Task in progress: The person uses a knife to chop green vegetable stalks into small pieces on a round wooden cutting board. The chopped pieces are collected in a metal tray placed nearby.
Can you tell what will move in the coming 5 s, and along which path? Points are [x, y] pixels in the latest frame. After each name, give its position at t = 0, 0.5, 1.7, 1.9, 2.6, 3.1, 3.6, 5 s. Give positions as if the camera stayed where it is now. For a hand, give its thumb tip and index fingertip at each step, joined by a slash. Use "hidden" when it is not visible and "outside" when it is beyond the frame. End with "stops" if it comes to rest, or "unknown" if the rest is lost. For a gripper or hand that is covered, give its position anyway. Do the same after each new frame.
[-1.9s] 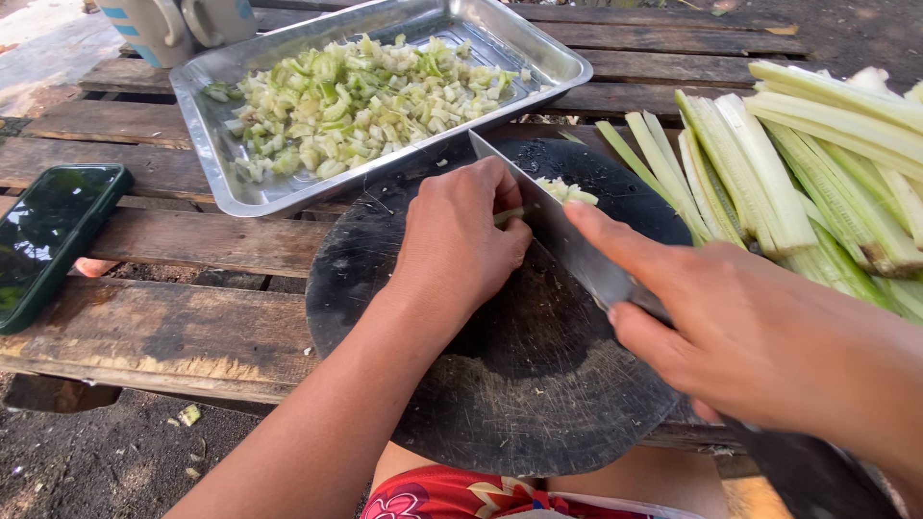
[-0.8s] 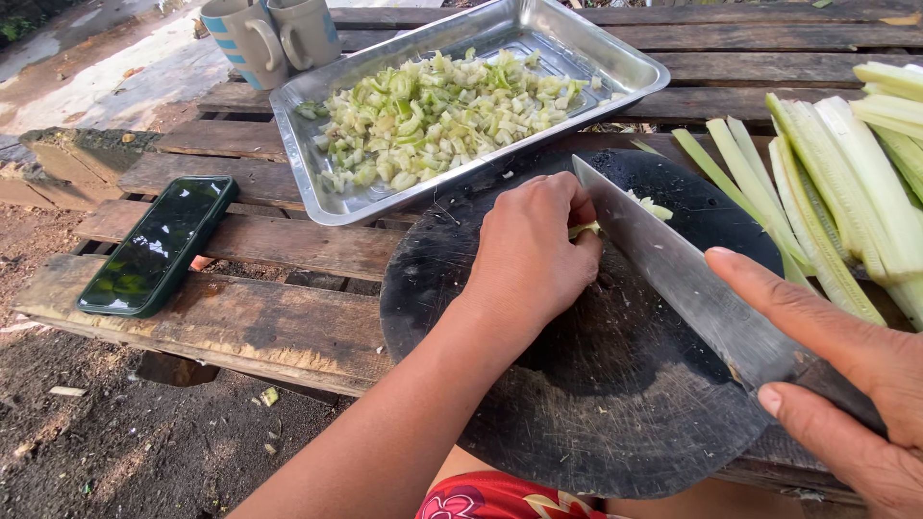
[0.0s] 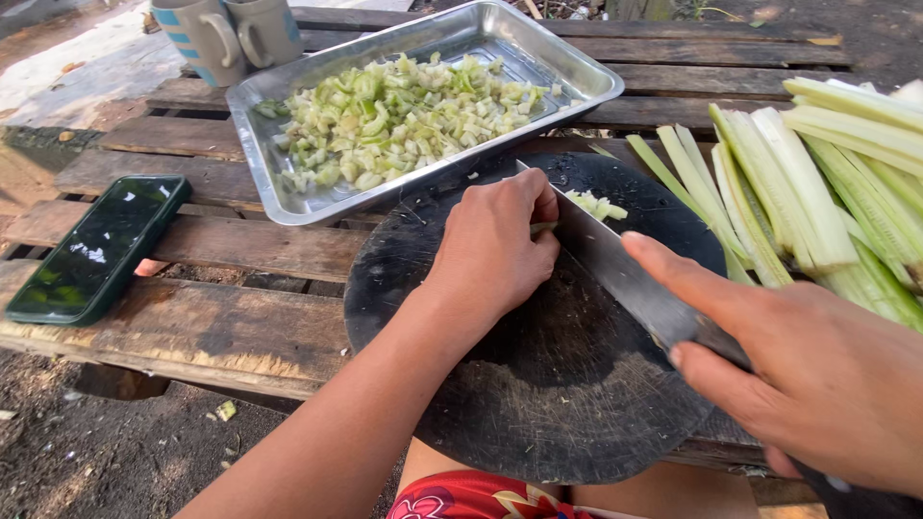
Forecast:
large knife with dark handle: [663, 310] [686, 310] [665, 309] [620, 263] [694, 286] [660, 311] [663, 319] [650, 292]
short green stalk piece: [544, 226] [542, 228] [537, 231] [539, 230] [547, 226] [542, 229] [502, 211] [539, 217]
left hand: [543, 238]/[540, 220] [542, 242]/[535, 222] [554, 237]/[545, 223] [554, 238]/[545, 223] [553, 239]/[540, 222] [552, 243]/[539, 227] [523, 214]/[518, 206] [548, 221]/[539, 208]
right hand: [685, 357]/[645, 243] [706, 353]/[669, 244] [679, 362]/[648, 245] [641, 308]/[617, 206] [722, 340]/[690, 230] [672, 361]/[643, 244] [683, 364]/[646, 249] [669, 335]/[636, 229]

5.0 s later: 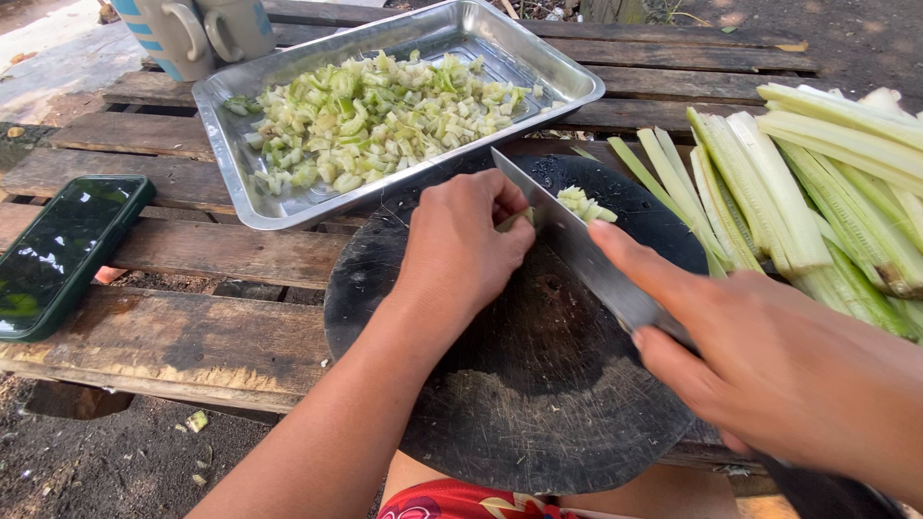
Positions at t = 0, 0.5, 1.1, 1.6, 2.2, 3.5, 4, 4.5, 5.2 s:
large knife with dark handle: [627, 296] [657, 312] [674, 337] [610, 287] [613, 279] [641, 320] [678, 323] [606, 282] [612, 285]
short green stalk piece: [515, 221] [476, 185] [520, 230] [517, 231] [520, 230] [492, 225] [523, 230] stops
left hand: [524, 225]/[515, 212] [485, 198]/[485, 182] [526, 246]/[515, 229] [523, 252]/[514, 228] [525, 241]/[520, 217] [500, 232]/[494, 213] [523, 246]/[518, 225] stops
right hand: [647, 340]/[612, 232] [673, 357]/[636, 242] [692, 386]/[656, 266] [621, 335]/[596, 220] [629, 319]/[597, 211] [666, 367]/[623, 251] [707, 373]/[660, 258] [622, 329]/[593, 217] [626, 326]/[589, 212]

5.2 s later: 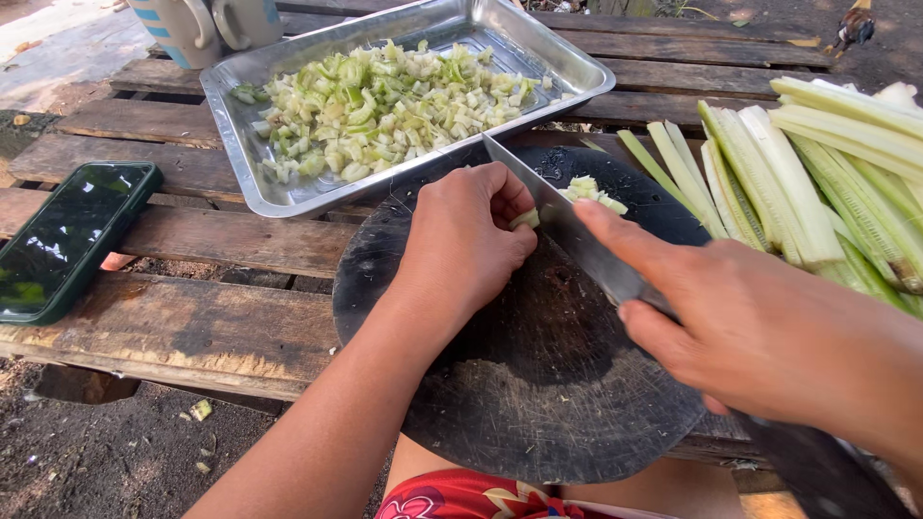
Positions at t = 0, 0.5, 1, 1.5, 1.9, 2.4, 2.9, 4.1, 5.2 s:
large knife with dark handle: [617, 277] [702, 337] [605, 276] [656, 310] [686, 339] [597, 282] [753, 303] [765, 261] [690, 205]
small heap of chopped stalk pieces: [591, 195] [591, 195] [591, 195] [591, 195] [591, 195] [591, 195] [591, 195] [545, 206] hidden
left hand: [527, 237]/[522, 215] [519, 233]/[516, 216] [519, 238]/[514, 217] [517, 239]/[514, 218] [515, 244]/[515, 225] [511, 235]/[503, 218] [521, 180]/[518, 163] [545, 248]/[562, 208] [431, 97]/outside
right hand: [631, 318]/[594, 203] [734, 386]/[668, 263] [625, 319]/[589, 206] [680, 352]/[641, 241] [709, 383]/[653, 266] [609, 324]/[581, 208] [762, 329]/[759, 253] [781, 284]/[788, 205] [705, 218]/[683, 137]

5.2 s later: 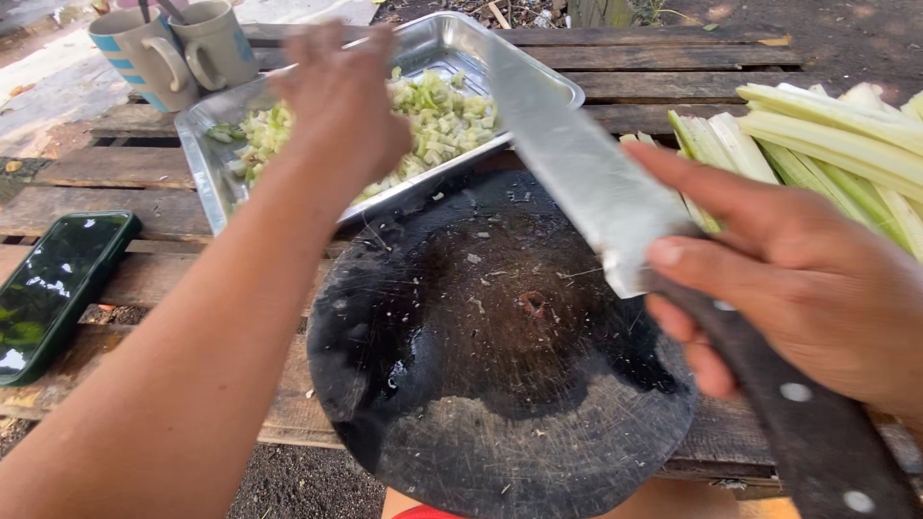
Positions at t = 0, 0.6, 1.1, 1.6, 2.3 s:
large knife with dark handle: [642, 231] [863, 167] [873, 189] [696, 303] [679, 315]
long pale stalk strip: hidden [688, 108] [572, 128] [454, 248] [431, 260]
left hand: [387, 133]/[384, 34] [618, 147]/[614, 131] [533, 161]/[545, 122] [523, 244]/[519, 206] [532, 238]/[528, 218]
right hand: [655, 245]/[631, 161] [860, 233]/[891, 163] [878, 235]/[909, 159] [706, 329]/[700, 242] [700, 360]/[658, 249]

